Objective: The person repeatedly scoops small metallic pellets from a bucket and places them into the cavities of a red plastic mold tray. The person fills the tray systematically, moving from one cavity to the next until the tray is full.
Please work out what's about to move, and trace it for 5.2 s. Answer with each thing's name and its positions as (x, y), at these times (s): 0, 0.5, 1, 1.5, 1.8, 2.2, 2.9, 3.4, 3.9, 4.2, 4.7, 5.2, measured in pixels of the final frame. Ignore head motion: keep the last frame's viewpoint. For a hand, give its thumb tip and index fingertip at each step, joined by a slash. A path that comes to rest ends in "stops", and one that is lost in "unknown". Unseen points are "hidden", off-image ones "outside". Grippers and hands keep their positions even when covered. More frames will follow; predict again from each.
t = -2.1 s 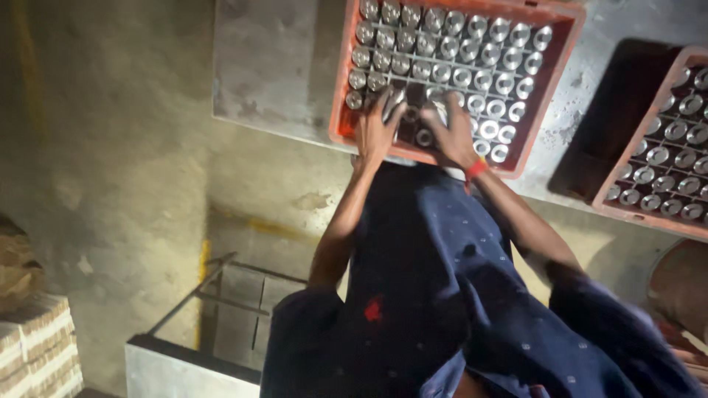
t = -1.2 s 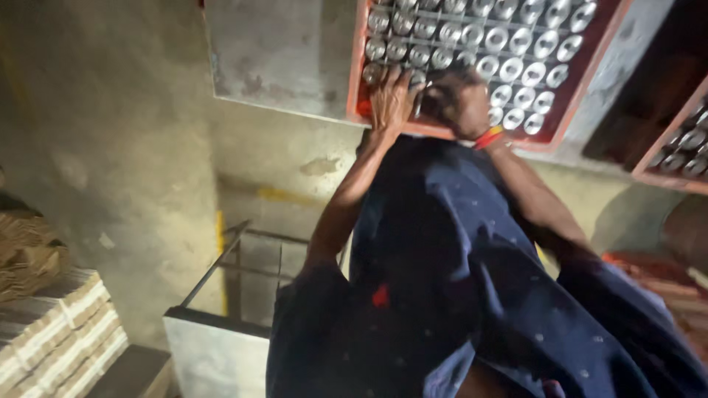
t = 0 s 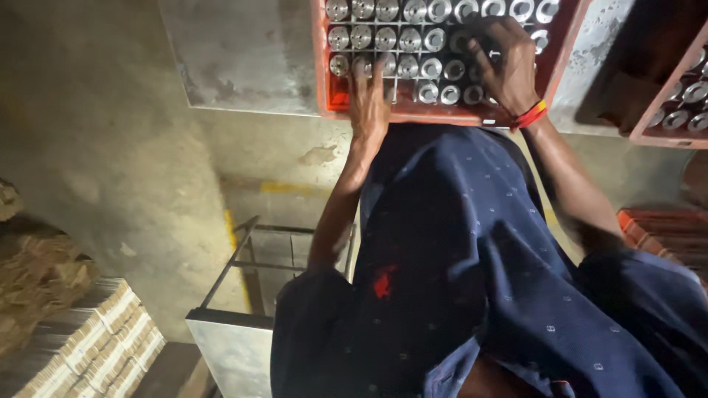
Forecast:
shiny metal cylinder: hidden hidden hidden hidden hidden hidden hidden outside (473, 4) outside stops
shiny metal cylinder: hidden hidden hidden hidden hidden hidden hidden hidden hidden (467, 27) (499, 34) (471, 35)

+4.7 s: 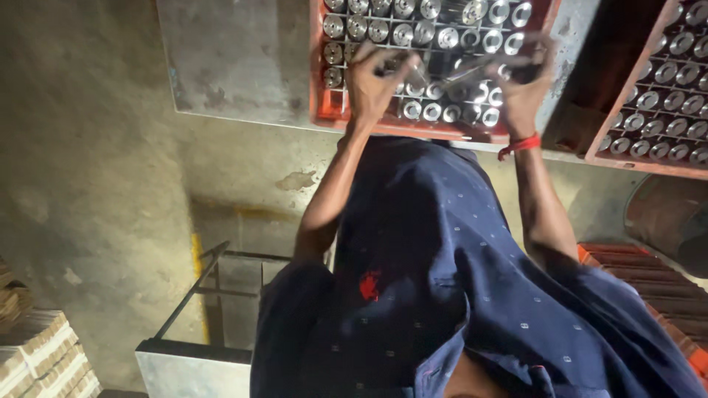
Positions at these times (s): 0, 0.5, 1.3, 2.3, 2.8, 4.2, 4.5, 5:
shiny metal cylinder: (407, 69) (413, 71) (420, 60) (420, 60) (420, 60) hidden hidden hidden
shiny metal cylinder: (469, 72) (445, 72) (442, 63) (442, 63) (442, 63) hidden hidden hidden
shiny metal cylinder: hidden hidden (482, 93) (436, 89) (436, 89) hidden hidden hidden
shiny metal cylinder: hidden hidden hidden (417, 113) (403, 116) hidden hidden hidden
left hand: (416, 62)/(408, 51) (416, 92)/(427, 59) (400, 72)/(399, 56) (421, 120)/(423, 100) (401, 124)/(405, 100) outside outside outside
right hand: (483, 67)/(504, 43) (453, 92)/(456, 68) (490, 80)/(495, 64) (445, 120)/(463, 97) (445, 124)/(441, 102) outside outside outside

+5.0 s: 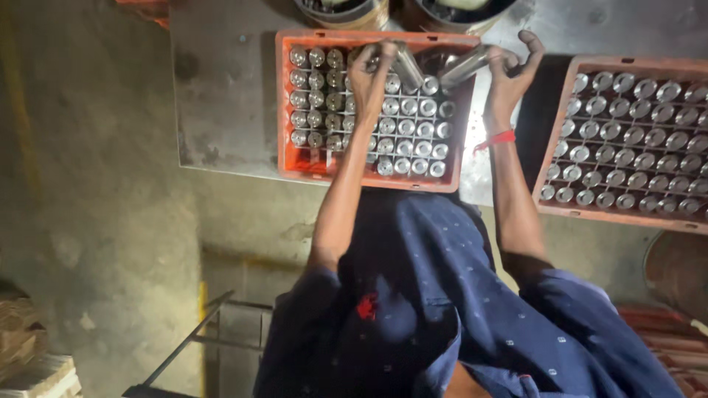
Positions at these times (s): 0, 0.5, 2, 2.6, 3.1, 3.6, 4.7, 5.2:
shiny metal cylinder: (464, 66) (437, 67) hidden hidden hidden hidden hidden hidden
shiny metal cylinder: hidden hidden (429, 103) (420, 117) (431, 107) (431, 107) (431, 107) hidden
shiny metal cylinder: hidden hidden (447, 106) (458, 121) (451, 109) (451, 109) (451, 109) hidden
shiny metal cylinder: hidden hidden hidden hidden (445, 128) (470, 148) (443, 131) (443, 131)
shiny metal cylinder: hidden hidden hidden hidden hidden hidden (472, 158) (441, 153)
left hand: (391, 46)/(372, 39) (408, 82)/(420, 55) (441, 101)/(427, 83) (432, 120)/(424, 95) (437, 126)/(426, 107) (430, 131)/(425, 122) (412, 146)/(422, 146) (427, 181)/(440, 165)
right hand: (469, 40)/(494, 24) (442, 95)/(446, 67) (449, 109)/(448, 98) (449, 124)/(466, 107) (453, 134)/(461, 114) (487, 135)/(487, 121) (487, 150)/(494, 140) (460, 181)/(462, 163)

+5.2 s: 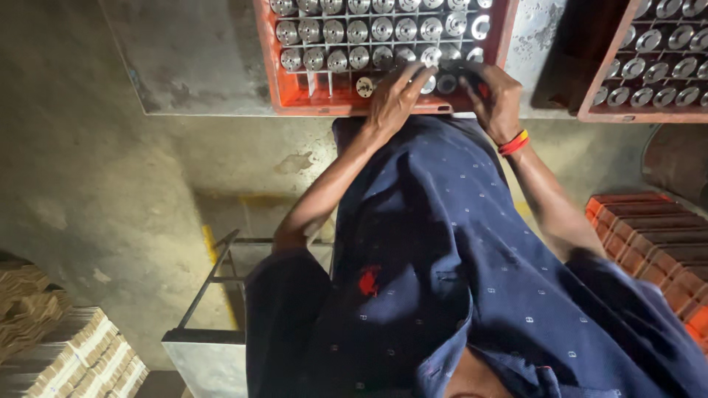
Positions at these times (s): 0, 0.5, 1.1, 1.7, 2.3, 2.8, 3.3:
shiny metal cylinder: (426, 83) (420, 84) (408, 85) (338, 90) (338, 90) hidden hidden
shiny metal cylinder: (446, 83) (456, 71) (452, 78) (362, 86) (362, 86) hidden hidden
shiny metal cylinder: hidden hidden hidden hidden (397, 64) (396, 80) hidden
left hand: (424, 88)/(438, 66) (445, 73)/(448, 62) (420, 93)/(415, 66) (305, 81)/(294, 71) (300, 64)/(289, 55) (332, 50)/(323, 43) (389, 39)/(386, 27)
right hand: (463, 83)/(466, 61) (464, 81)/(464, 65) (452, 84)/(452, 56) (422, 78)/(404, 69) (407, 65)/(394, 47) (399, 93)/(394, 73) (406, 85)/(408, 74)

